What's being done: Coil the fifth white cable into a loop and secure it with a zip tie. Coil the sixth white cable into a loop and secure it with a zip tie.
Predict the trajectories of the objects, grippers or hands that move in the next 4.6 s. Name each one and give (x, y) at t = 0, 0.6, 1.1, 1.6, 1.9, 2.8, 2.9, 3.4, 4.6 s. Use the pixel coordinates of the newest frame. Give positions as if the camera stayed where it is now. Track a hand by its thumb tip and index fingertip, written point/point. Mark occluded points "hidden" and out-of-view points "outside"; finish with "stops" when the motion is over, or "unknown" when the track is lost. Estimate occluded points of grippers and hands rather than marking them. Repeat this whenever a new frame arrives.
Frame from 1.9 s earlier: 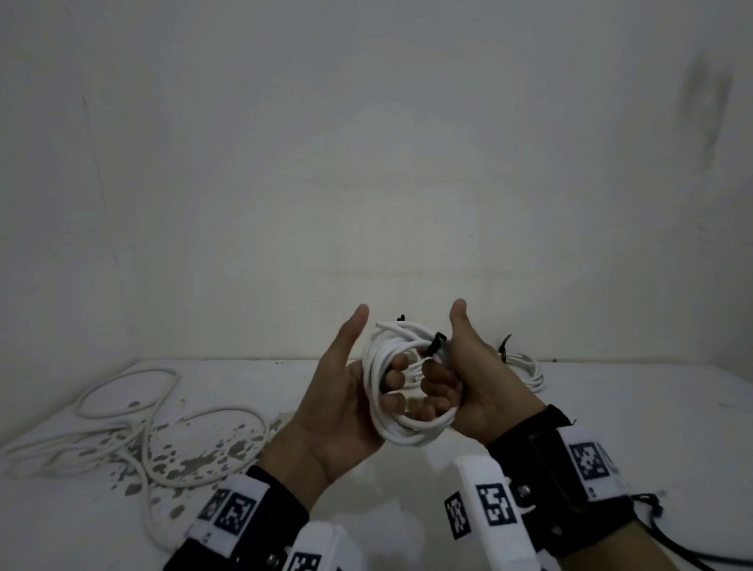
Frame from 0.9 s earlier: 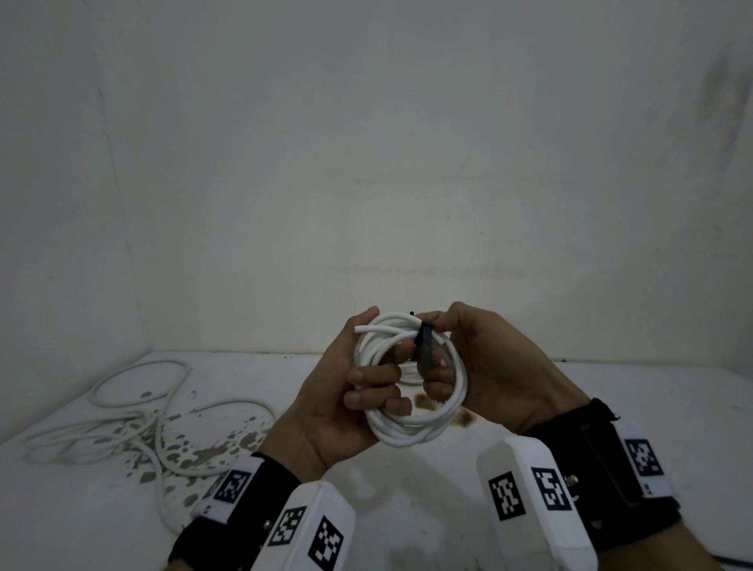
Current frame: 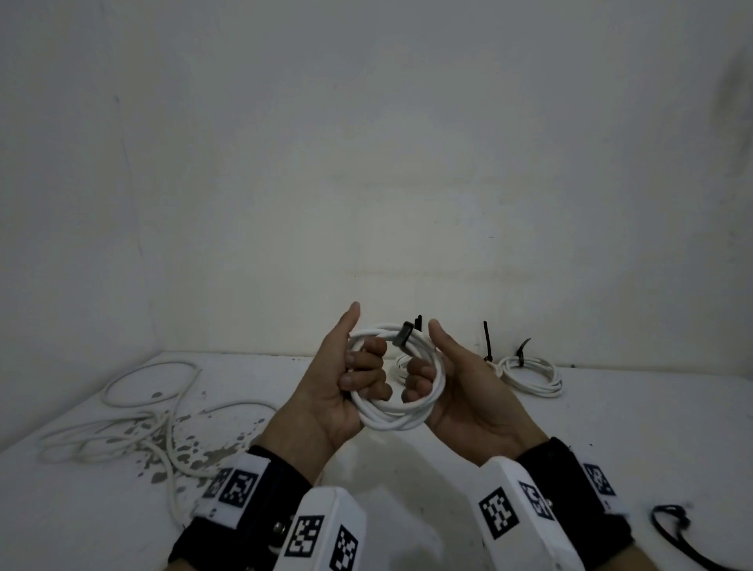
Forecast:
white cable coil with black zip tie: (395, 377) (378, 386) (393, 397) (440, 411) (493, 393) (469, 359) (469, 358) (454, 350) hidden
white cable without a tie: (173, 433) (173, 433) (173, 433) (173, 433) (173, 433) (173, 433) (173, 433) (173, 433) (241, 347)
left hand: (362, 306)/(370, 348) (345, 328)/(356, 364) (348, 357)/(388, 393) (416, 407)/(428, 411) (475, 396)/(475, 408) (461, 350)/(463, 372) (461, 351)/(465, 371) (415, 357)/(420, 363) (202, 417)/(160, 375)
right hand: (423, 324)/(403, 350) (405, 347)/(387, 366) (418, 417)/(408, 393) (471, 427)/(469, 412) (517, 413)/(525, 393) (483, 363)/(488, 369) (482, 363)/(489, 365) (441, 346)/(447, 354) (216, 245)/(234, 274)

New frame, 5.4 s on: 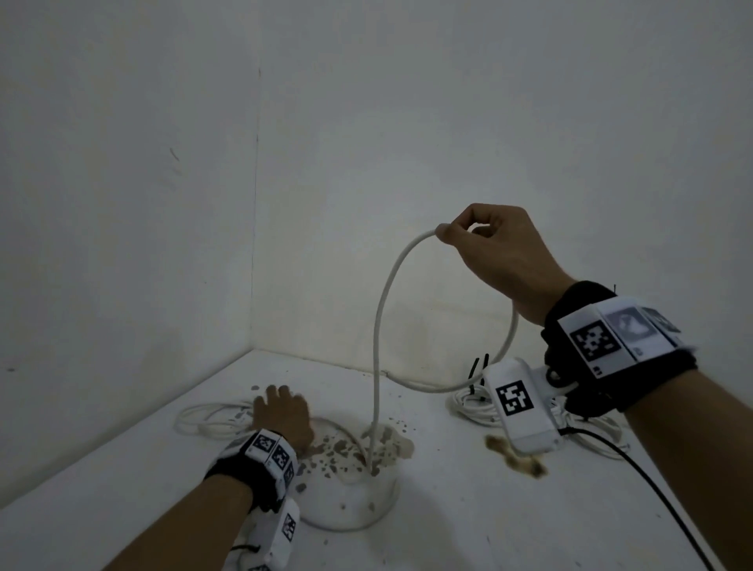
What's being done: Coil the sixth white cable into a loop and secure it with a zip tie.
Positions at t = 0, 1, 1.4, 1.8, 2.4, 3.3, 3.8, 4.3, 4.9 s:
white cable without a tie: (379, 324) (456, 350) (422, 395) (403, 405) (435, 385) (438, 379) (431, 369) (440, 396) (437, 391)
left hand: (303, 426)/(296, 406) (428, 355)/(432, 385) (455, 377)/(471, 395) (441, 391)/(449, 407) (460, 376)/(460, 394) (459, 352)/(434, 385) (432, 337)/(423, 372) (464, 359)/(434, 383) (439, 358)/(406, 384)
right hand: (439, 226)/(449, 246) (535, 324)/(530, 331) (475, 385)/(457, 368) (451, 399)/(459, 396) (505, 342)/(522, 369) (545, 328)/(548, 355) (491, 400)/(483, 376) (462, 399)/(486, 403) (524, 365)/(541, 377)

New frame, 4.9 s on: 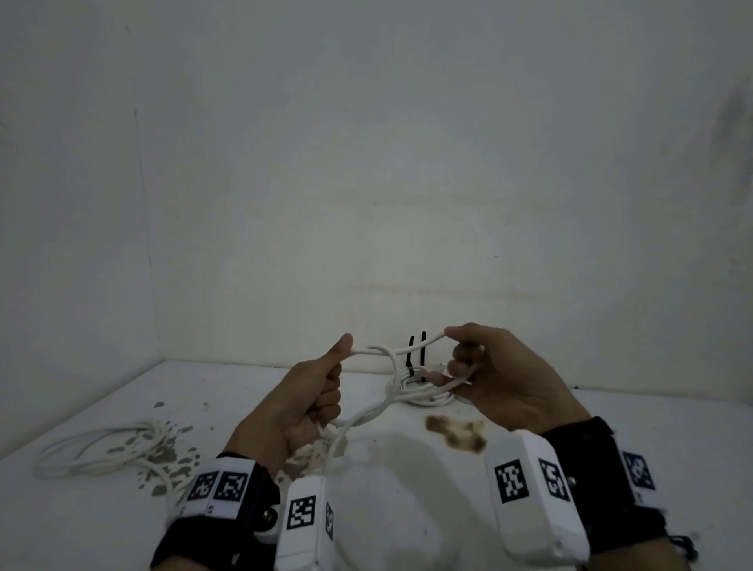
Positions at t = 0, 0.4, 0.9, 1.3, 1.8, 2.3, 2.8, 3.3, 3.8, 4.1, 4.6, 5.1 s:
white cable without a tie: (382, 379) (361, 367) (339, 362) (375, 388) (403, 359) (406, 373) (390, 369) (369, 350) (326, 331) (318, 332) (347, 348) (379, 345)
left hand: (354, 336)/(319, 371) (330, 326)/(310, 366) (304, 317)/(297, 355) (365, 352)/(374, 360) (357, 341)/(381, 358) (375, 363)/(391, 353) (349, 350)/(374, 356) (326, 317)/(332, 331) (277, 316)/(293, 324) (273, 315)/(292, 320) (330, 313)/(346, 329) (374, 340)/(378, 368)
right hand: (446, 331)/(462, 341) (456, 311)/(464, 336) (448, 336)/(450, 344) (399, 357)/(405, 377) (434, 331)/(440, 356) (432, 338)/(440, 358) (423, 334)/(439, 355) (416, 358)/(421, 396) (415, 366)/(418, 373) (401, 363)/(409, 382) (359, 400)/(375, 407) (354, 398)/(349, 391)

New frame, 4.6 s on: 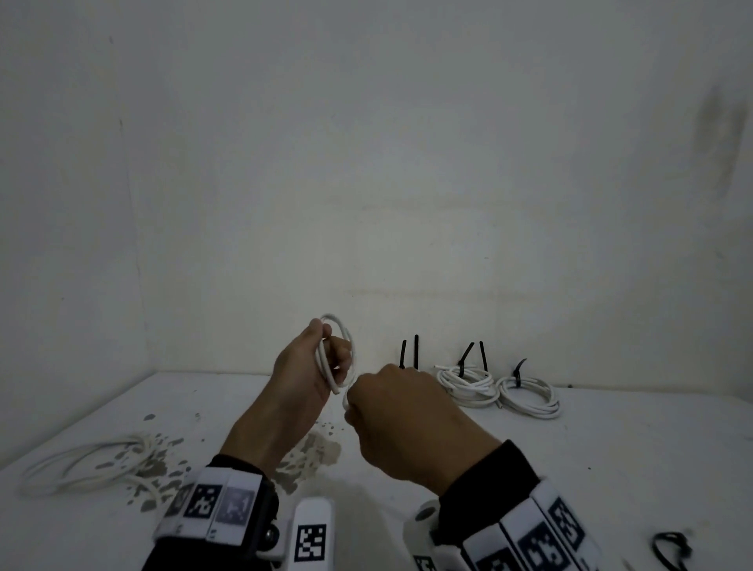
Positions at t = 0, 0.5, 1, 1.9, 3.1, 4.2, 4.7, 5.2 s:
white cable without a tie: (335, 354) (367, 350) (362, 382) (388, 383) (379, 382) (376, 406) (379, 394) (373, 384)
left hand: (318, 320)/(334, 335) (362, 345)/(367, 374) (374, 344)/(354, 382) (388, 350)/(364, 391) (349, 323)/(326, 368) (355, 353)/(329, 389) (354, 341)/(325, 380) (345, 331)/(324, 376)
right hand: (348, 407)/(363, 413) (342, 404)/(337, 398) (423, 336)/(477, 361) (460, 341)/(482, 344) (455, 319)/(458, 332) (465, 366)/(463, 362) (456, 337)/(448, 349) (424, 348)/(410, 361)

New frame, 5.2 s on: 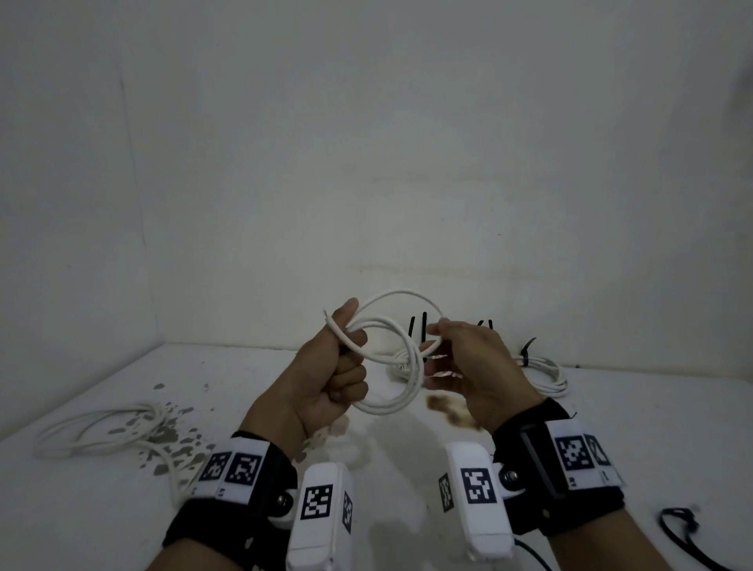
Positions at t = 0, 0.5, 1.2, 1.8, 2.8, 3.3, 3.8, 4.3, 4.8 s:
white cable without a tie: (385, 357) (361, 346) (322, 337) (362, 356) (384, 385) (400, 390) (371, 371) (381, 374) (387, 380)
left hand: (357, 303)/(336, 348) (338, 295)/(327, 337) (271, 307)/(283, 324) (352, 308)/(395, 333) (389, 335)/(426, 356) (388, 332)/(391, 368) (360, 300)/(344, 349) (365, 291)/(356, 341) (393, 316)/(373, 350)
right hand: (437, 322)/(422, 336) (406, 375)/(403, 342) (403, 348)/(386, 363) (363, 352)/(366, 354) (401, 338)/(399, 342) (390, 332)/(443, 358) (403, 334)/(408, 362) (390, 356)/(379, 344) (386, 346)/(377, 355)

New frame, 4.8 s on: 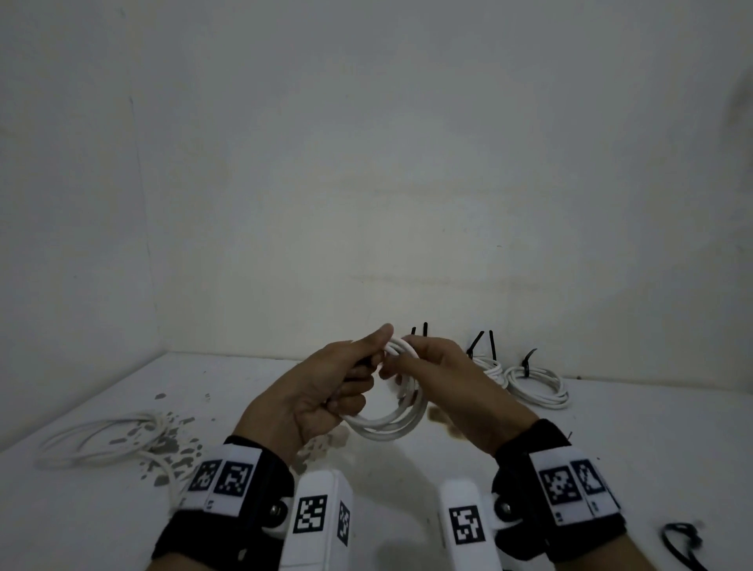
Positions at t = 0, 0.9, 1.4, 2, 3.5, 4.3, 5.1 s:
white cable without a tie: (388, 392) (384, 364) (378, 372) (404, 426) (390, 398) (416, 433) (544, 459)
left hand: (394, 328)/(374, 361) (357, 294)/(375, 332) (363, 308)/(372, 346) (402, 337)/(401, 388) (361, 321)/(402, 375) (416, 352)/(412, 392) (527, 393)/(533, 431)
right hand: (388, 358)/(379, 367) (407, 318)/(394, 353) (404, 327)/(386, 366) (397, 345)/(393, 380) (412, 344)/(413, 360) (415, 364)/(426, 379) (669, 529)/(715, 550)

